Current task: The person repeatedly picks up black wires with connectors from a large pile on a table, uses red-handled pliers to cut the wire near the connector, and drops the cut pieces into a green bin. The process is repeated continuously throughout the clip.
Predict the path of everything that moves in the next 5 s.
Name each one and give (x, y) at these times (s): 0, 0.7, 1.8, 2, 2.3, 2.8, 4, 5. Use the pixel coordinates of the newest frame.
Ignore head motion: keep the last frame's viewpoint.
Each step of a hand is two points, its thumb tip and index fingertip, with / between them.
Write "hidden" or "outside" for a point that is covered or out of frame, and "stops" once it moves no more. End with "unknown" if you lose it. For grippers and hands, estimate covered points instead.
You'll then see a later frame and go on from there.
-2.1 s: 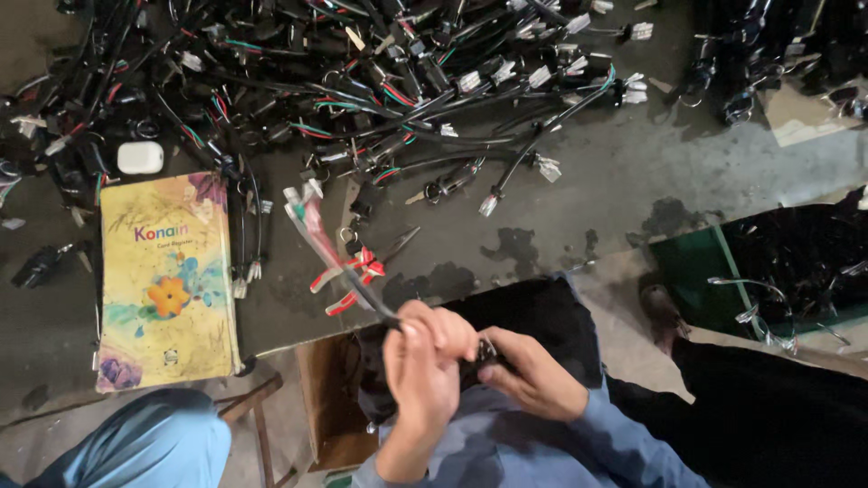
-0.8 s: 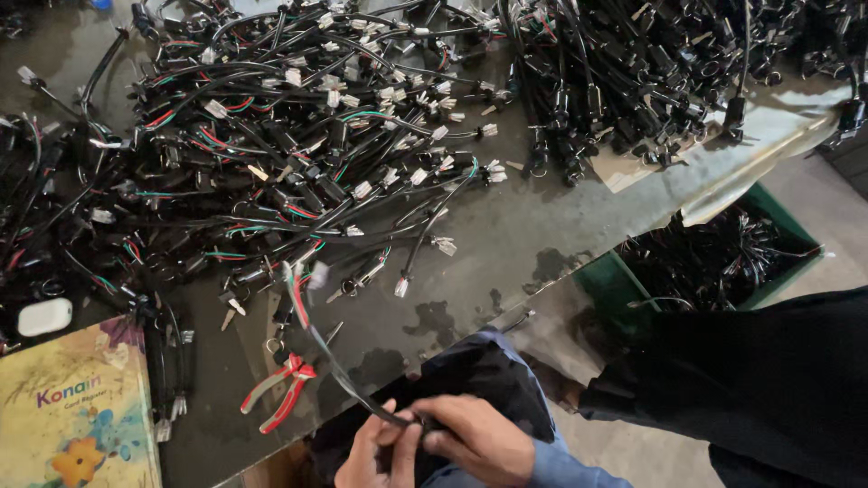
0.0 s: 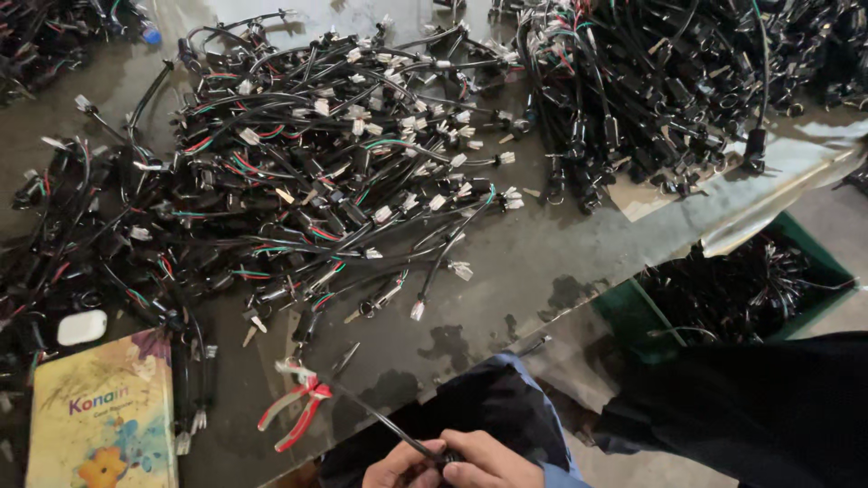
red-handled pliers: (311, 392) (345, 398) (451, 451) (444, 451) (445, 456) (446, 466) (384, 348) (384, 348)
black key-switch wire with connector: (380, 418) (435, 348) (431, 375) (423, 376) (408, 387) (413, 416) hidden hidden
black key-switch wire with connector: (359, 279) (359, 279) (359, 279) (359, 279) (359, 279) (359, 279) (369, 277) (487, 390)
left hand: (432, 469)/(437, 437) (351, 410)/(320, 390) (458, 471)/(447, 455) (456, 468)/(443, 456) (460, 471)/(443, 470) (467, 463)/(453, 443) (359, 282)/(359, 263) (451, 451)/(453, 443)
right hand: (459, 468)/(449, 449) (453, 428)/(453, 394) (475, 440)/(466, 408) (470, 443)/(463, 414) (476, 440)/(463, 405) (470, 476)/(469, 449) (449, 455)/(451, 437) (489, 393)/(470, 413)

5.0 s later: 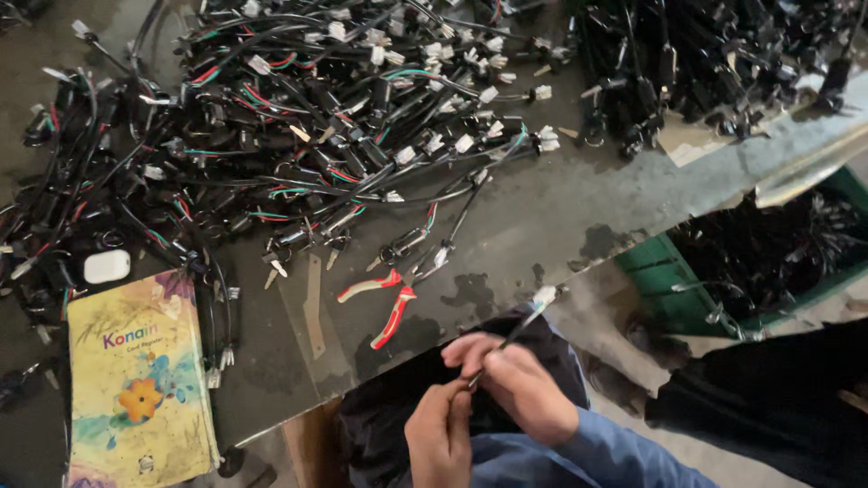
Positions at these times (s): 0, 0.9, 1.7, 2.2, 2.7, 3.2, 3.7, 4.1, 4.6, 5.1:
red-handled pliers: (399, 286) (399, 286) (399, 286) (399, 286) (399, 286) (395, 335) (458, 391) (445, 391) (448, 396) (452, 403)
black key-switch wire with connector: (505, 342) (351, 346) (388, 326) (377, 366) (396, 385) (440, 293) (407, 335) (406, 348) (413, 332) (409, 336)
left hand: (460, 390)/(463, 383) (370, 382)/(397, 388) (446, 394)/(430, 374) (459, 396)/(458, 379) (468, 410)/(470, 399) (410, 340)/(393, 328) (474, 398)/(465, 383) (458, 416)/(444, 391) (452, 406)/(440, 400) (470, 415)/(455, 403)
right hand: (503, 338)/(482, 357) (451, 418)/(446, 390) (454, 409)/(443, 377) (465, 402)/(468, 382) (470, 411)/(472, 413) (478, 359)/(473, 330) (476, 401)/(457, 369) (469, 395)/(456, 342) (472, 380)/(464, 353) (475, 379)/(469, 345)

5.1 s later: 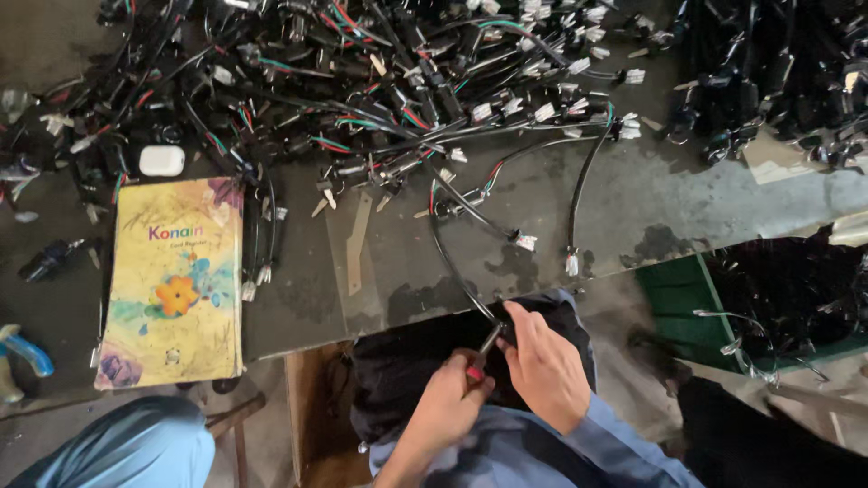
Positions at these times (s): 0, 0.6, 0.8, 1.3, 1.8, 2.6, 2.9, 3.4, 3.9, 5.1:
red-handled pliers: (479, 361) (490, 366) (482, 352) (416, 272) (398, 221) stops
black key-switch wire with connector: (464, 285) (435, 345) (456, 301) hidden hidden hidden hidden hidden hidden hidden
black key-switch wire with connector: hidden hidden hidden hidden hidden (423, 19) outside (377, 280) (427, 323) (442, 317)
bunch of black wires with connectors: hidden hidden hidden hidden hidden hidden hidden (403, 138) (375, 152) (424, 76)
left hand: (490, 376)/(477, 362) (501, 366)/(496, 342) (486, 367)/(478, 349) (427, 286)/(410, 248) (375, 88)/(384, 65) (380, 55)/(379, 29) (344, 22)/(342, 9) (411, 312)/(429, 312) (448, 351)/(459, 353) (459, 348)/(467, 352)
right hand: (506, 343)/(509, 309) (516, 410)/(519, 382) (504, 365)/(513, 346) (607, 231)/(626, 215) (549, 291)/(570, 259) (480, 345)/(485, 317) (500, 268)/(516, 227) (426, 212)/(429, 172) (335, 124)/(362, 137) (475, 94)/(471, 68)

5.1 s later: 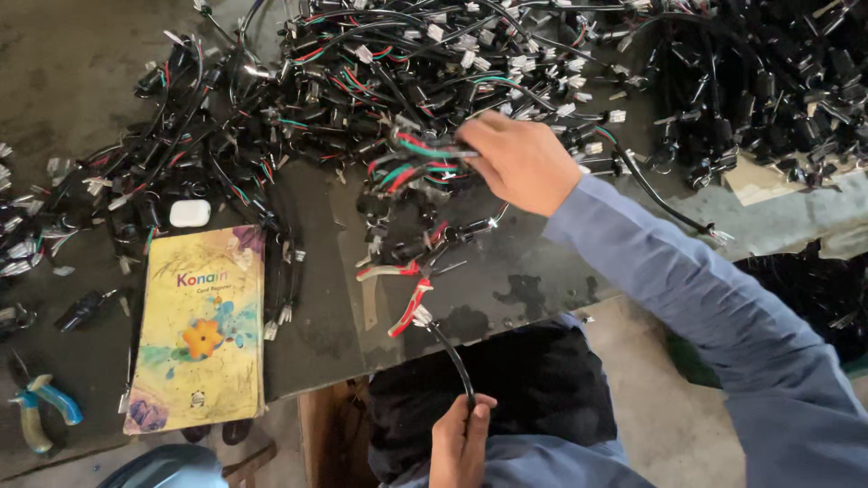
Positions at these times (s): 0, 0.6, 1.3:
bunch of black wires with connectors: (434, 160) (445, 203) (438, 119)
right hand: (478, 171)/(473, 151) (511, 210)/(481, 187) (483, 142)/(478, 118)

